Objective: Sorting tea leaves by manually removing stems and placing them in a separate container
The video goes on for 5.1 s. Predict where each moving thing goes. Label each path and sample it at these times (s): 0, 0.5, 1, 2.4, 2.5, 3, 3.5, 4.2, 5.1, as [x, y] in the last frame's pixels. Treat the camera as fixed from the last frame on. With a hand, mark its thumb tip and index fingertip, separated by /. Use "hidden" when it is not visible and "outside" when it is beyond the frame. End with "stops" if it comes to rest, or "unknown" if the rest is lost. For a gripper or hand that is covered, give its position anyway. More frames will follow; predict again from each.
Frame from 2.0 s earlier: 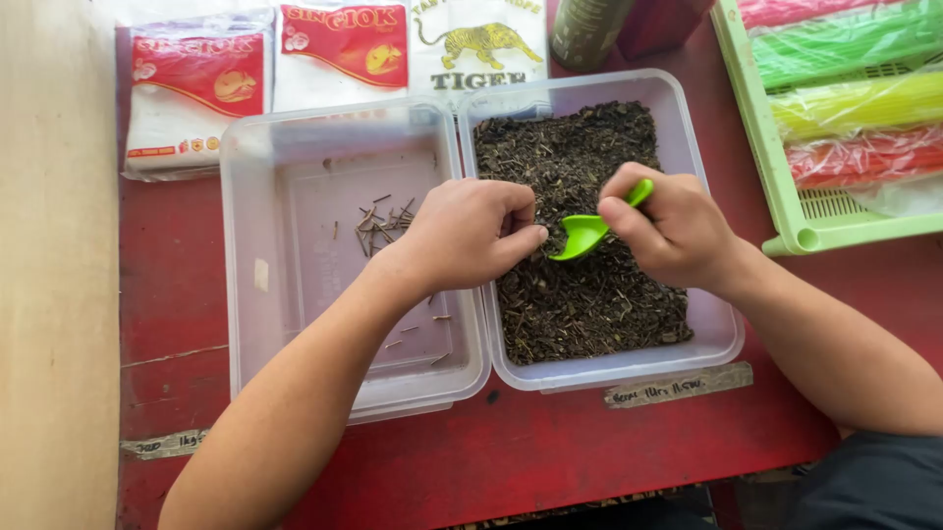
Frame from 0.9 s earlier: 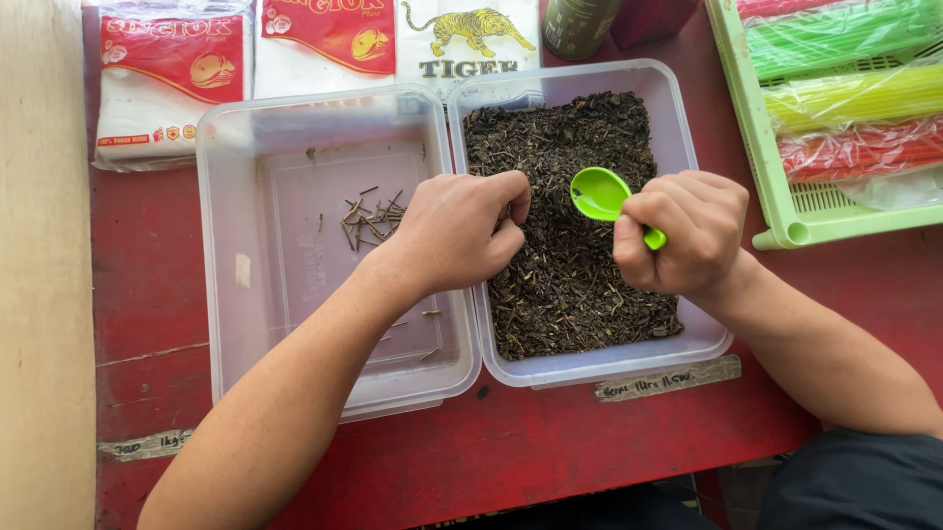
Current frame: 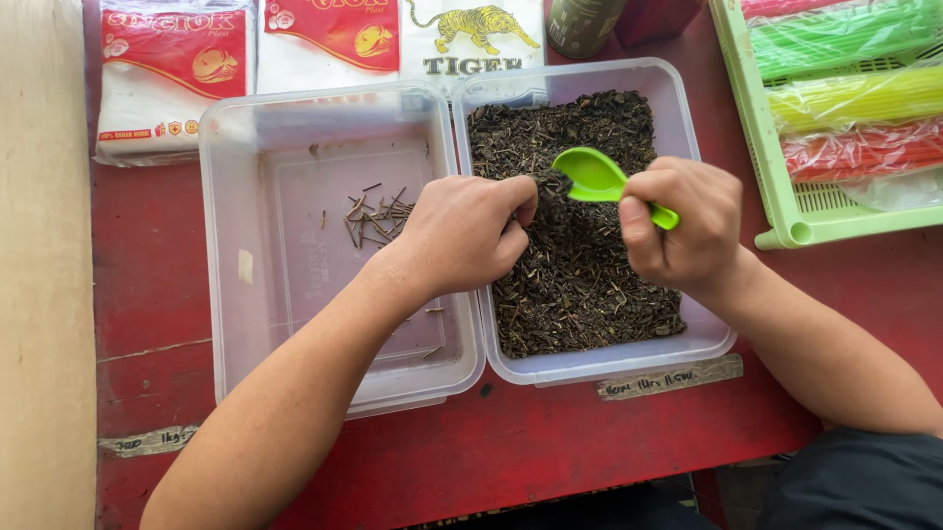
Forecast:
green plastic spoon: [604, 181] [609, 191] [595, 178] [606, 168] [615, 161] [602, 181] [615, 162] [627, 184] [610, 190]
left hand: [508, 224]/[521, 223] [521, 211]/[525, 166] [530, 217]/[532, 173] [535, 195]/[529, 200] [534, 198]/[528, 200] [512, 208]/[488, 218] [466, 201]/[440, 172] [476, 187]/[477, 164] [503, 191]/[514, 152]
right hand: [628, 198]/[625, 198] [632, 213]/[632, 212] [616, 182]/[619, 191] [632, 193]/[622, 187] [642, 184]/[629, 179] [633, 201]/[611, 183] [648, 165]/[623, 151] [661, 151]/[642, 156] [647, 145]/[631, 164]

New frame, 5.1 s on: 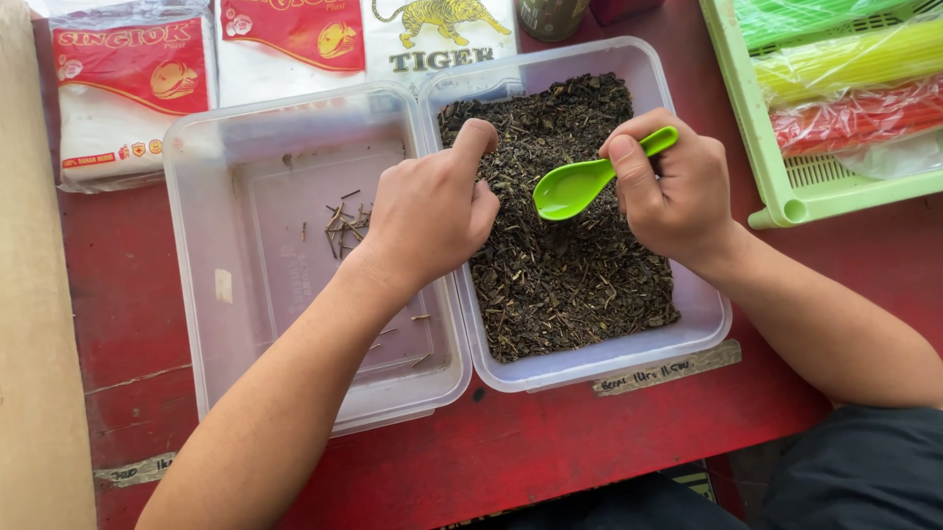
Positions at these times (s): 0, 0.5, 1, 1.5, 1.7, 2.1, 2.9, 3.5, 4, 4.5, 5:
green plastic spoon: [589, 180] [590, 191] [590, 216] [572, 230] [569, 235] [585, 221] [567, 223] [567, 214] [575, 198] [574, 179] [577, 177]
left hand: [478, 188]/[487, 146] [511, 204]/[478, 182] [514, 205]/[480, 190] [514, 207]/[478, 192] [514, 205]/[478, 190] [512, 205]/[479, 191] [510, 206]/[480, 193] [522, 235]/[478, 201] [523, 202]/[478, 197] [524, 227]/[490, 228] [505, 217]/[495, 221]
right hand: [625, 130]/[610, 151] [616, 136]/[607, 160] [607, 177]/[598, 187] [579, 181]/[571, 190] [573, 188]/[567, 200] [598, 176]/[587, 185] [589, 203]/[579, 207] [587, 165]/[578, 188] [611, 146]/[598, 165] [616, 141]/[612, 149] [614, 148]/[609, 153]

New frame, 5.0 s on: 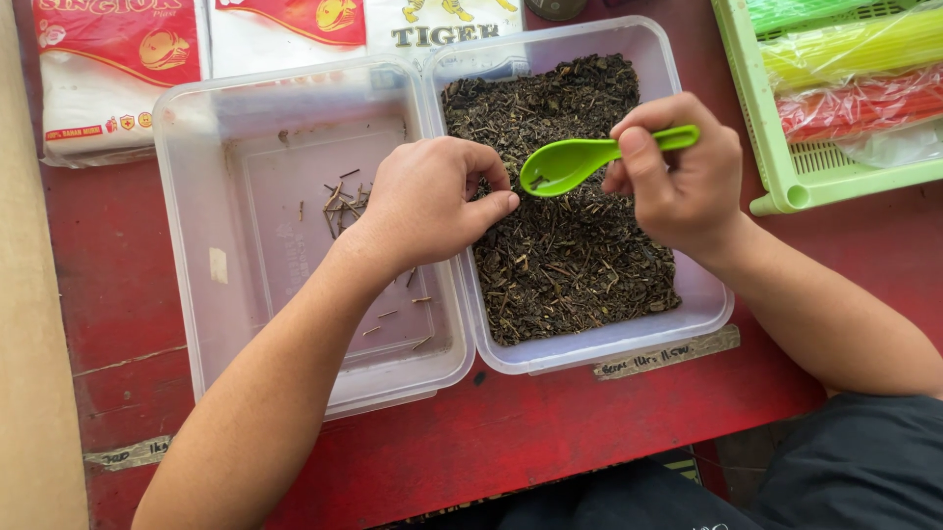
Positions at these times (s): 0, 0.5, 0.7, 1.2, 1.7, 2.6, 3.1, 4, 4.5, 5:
green plastic spoon: [586, 158] [591, 199] [577, 205] [573, 206] [574, 213] [583, 220] [576, 214] [564, 202] [578, 213] [593, 201]
left hand: [512, 198]/[501, 203] [506, 202]/[496, 201] [502, 206]/[492, 201] [500, 206]/[493, 202] [501, 205]/[494, 202] [512, 199]/[491, 202] [512, 202]/[491, 201] [514, 200]/[492, 200] [506, 204]/[485, 204] [505, 201]/[482, 202]
right hand: [626, 127]/[620, 134] [615, 201]/[612, 202] [593, 194]/[597, 202] [588, 157]/[580, 176] [585, 160]/[576, 179] [591, 166]/[593, 179] [584, 160]/[588, 174] [577, 157]/[583, 167] [590, 222]/[591, 222] [626, 156]/[618, 170]

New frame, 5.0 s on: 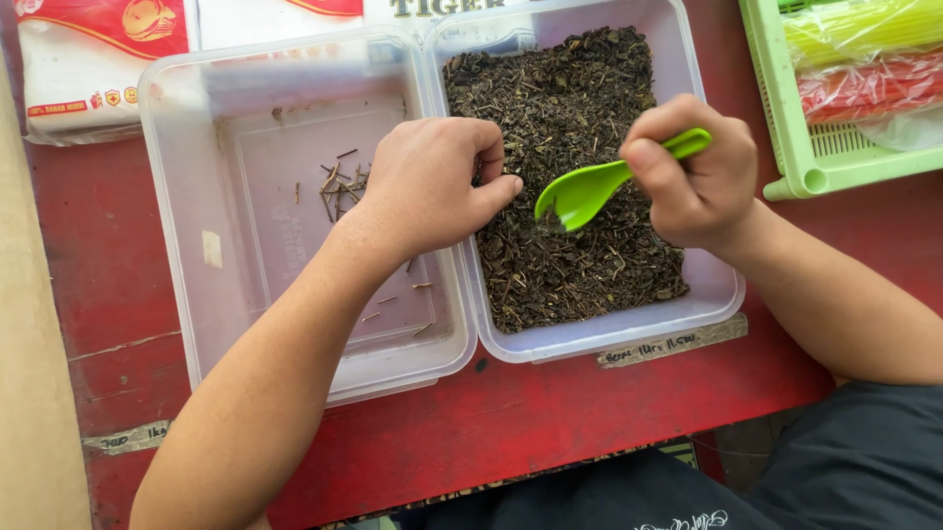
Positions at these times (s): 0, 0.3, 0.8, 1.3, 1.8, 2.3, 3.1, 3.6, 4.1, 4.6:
green plastic spoon: [601, 184] [601, 198] [590, 227] [585, 215] [582, 195] [588, 184] [621, 143] [633, 109] [606, 132] [590, 113]
thin brown tea stem: hidden hidden hidden hidden hidden [547, 207] hidden hidden [443, 171] hidden
left hand: [508, 183]/[485, 184] [510, 180]/[486, 183] [507, 182]/[486, 185] [508, 182]/[484, 182] [537, 233]/[528, 226] [520, 228]/[513, 233] [535, 175]/[516, 180] [526, 147]/[521, 145] [425, 170]/[413, 169] [454, 170]/[451, 164]
right hand: [638, 136]/[628, 150] [612, 199]/[622, 199] [599, 164]/[600, 182] [592, 149]/[596, 164] [600, 143]/[598, 153] [613, 135]/[607, 147] [656, 137]/[643, 137] [686, 143]/[661, 119] [665, 149]/[631, 125] [627, 142]/[597, 103]

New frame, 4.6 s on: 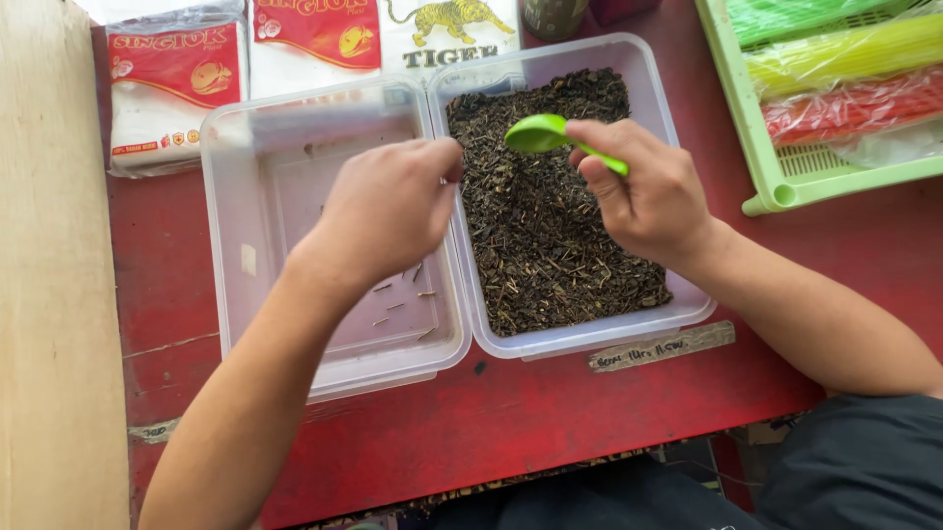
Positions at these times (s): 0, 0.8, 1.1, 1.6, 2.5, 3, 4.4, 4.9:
green plastic spoon: [557, 135] [557, 184] [551, 164] [576, 152] [562, 243] [582, 207] [584, 174] [574, 180]
left hand: [450, 188]/[447, 183] [486, 221]/[489, 168] [487, 210]/[484, 169] [482, 206]/[476, 174] [482, 205]/[474, 185] [498, 192]/[483, 205] [489, 189]/[458, 209] [428, 203]/[377, 243]
right hand: [587, 158]/[564, 128] [588, 212]/[569, 191] [572, 179]/[557, 168] [596, 162]/[588, 145] [564, 225]/[572, 223] [617, 156]/[601, 178] [611, 191]/[606, 179] [588, 200]/[588, 184]

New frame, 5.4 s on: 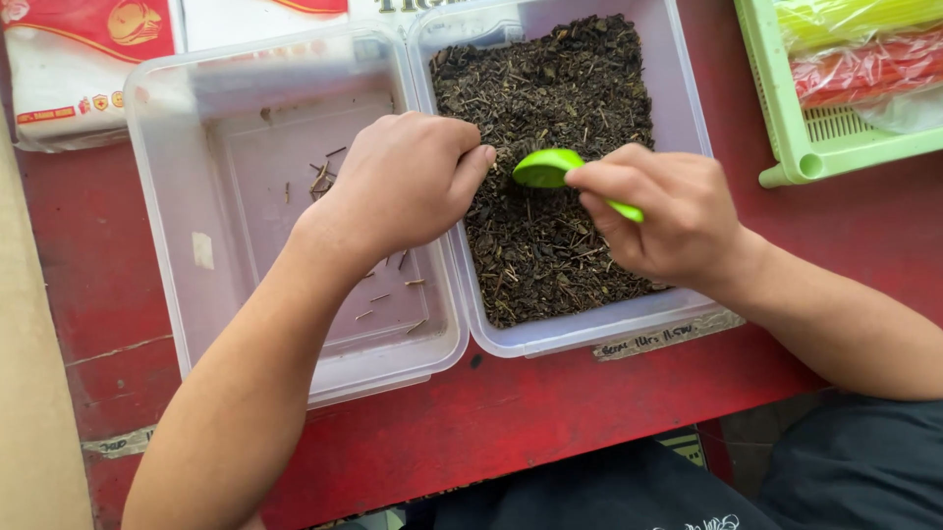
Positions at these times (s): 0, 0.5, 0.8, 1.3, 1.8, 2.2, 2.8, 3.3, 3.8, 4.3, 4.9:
green plastic spoon: [566, 171] [580, 154] [569, 175] [572, 169] [541, 204] [558, 213] [569, 193] [566, 190] [574, 176] [597, 152] [598, 151]
left hand: [485, 151]/[445, 185] [493, 134]/[444, 176] [495, 137]/[445, 177] [488, 168]/[447, 185] [471, 196]/[452, 179] [466, 192]/[448, 184] [513, 209]/[468, 206] [514, 217]/[487, 215] [481, 187]/[476, 196] [417, 146]/[374, 171] [489, 189]/[464, 193]
right hand: [585, 194]/[574, 178] [600, 186]/[588, 167] [580, 194]/[579, 179] [600, 186]/[591, 170] [571, 207]/[555, 193] [576, 196]/[565, 191] [593, 162]/[585, 168] [595, 163]/[583, 166] [605, 201]/[596, 180] [624, 160]/[622, 146] [617, 165]/[602, 138]

